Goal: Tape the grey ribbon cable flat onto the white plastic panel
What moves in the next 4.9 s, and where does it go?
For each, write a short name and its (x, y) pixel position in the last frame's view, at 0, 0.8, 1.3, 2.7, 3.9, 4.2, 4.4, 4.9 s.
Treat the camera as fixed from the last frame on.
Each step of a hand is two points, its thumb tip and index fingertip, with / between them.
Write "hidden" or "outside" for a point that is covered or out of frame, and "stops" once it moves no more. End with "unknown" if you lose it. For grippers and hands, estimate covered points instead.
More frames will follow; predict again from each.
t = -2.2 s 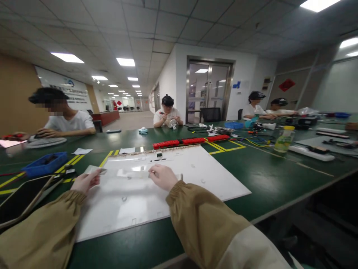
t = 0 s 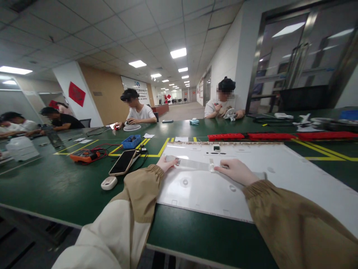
left hand: (180, 161)/(177, 162) (182, 163)/(180, 162) (182, 163)/(180, 162) (182, 164)/(180, 162) (177, 153)/(181, 162) (182, 162)/(182, 163) stops

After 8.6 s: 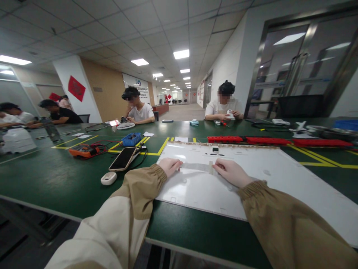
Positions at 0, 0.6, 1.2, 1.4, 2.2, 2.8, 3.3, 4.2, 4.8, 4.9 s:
grey ribbon cable: (208, 167) (207, 167) (207, 168) (207, 167) (206, 167) (206, 168) (206, 156) stops
left hand: (181, 162)/(180, 170) (180, 161)/(180, 170) (180, 160)/(181, 170) (181, 162)/(182, 170) (180, 162)/(182, 163) (179, 163)/(180, 164) (181, 161)/(179, 163) (176, 155)/(176, 157) (179, 159)/(179, 160) (179, 159)/(180, 159)
right hand: (214, 166)/(218, 170) (214, 165)/(218, 170) (214, 165)/(217, 170) (214, 165)/(218, 170) (215, 168)/(215, 169) (216, 167)/(216, 168) (219, 159)/(218, 159) (214, 158)/(212, 155) (220, 156)/(217, 156) (221, 157)/(217, 155)

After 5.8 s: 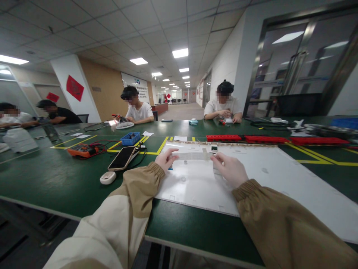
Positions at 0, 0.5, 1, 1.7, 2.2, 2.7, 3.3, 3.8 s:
grey ribbon cable: (204, 155) (202, 148) (199, 156) (198, 166) stops
left hand: (176, 156)/(177, 150) (171, 153)/(174, 144) (168, 151)/(172, 145) (171, 162)/(170, 160) (170, 163)/(179, 161) (172, 166)/(183, 165) (177, 167)/(185, 165) (177, 167)/(185, 166)
right hand: (213, 158)/(214, 162) (210, 155)/(210, 159) (205, 162)/(208, 168) (207, 169)/(211, 173) (208, 170)/(208, 167) (207, 170)/(203, 166) (204, 171)/(198, 168) (200, 168)/(197, 166)

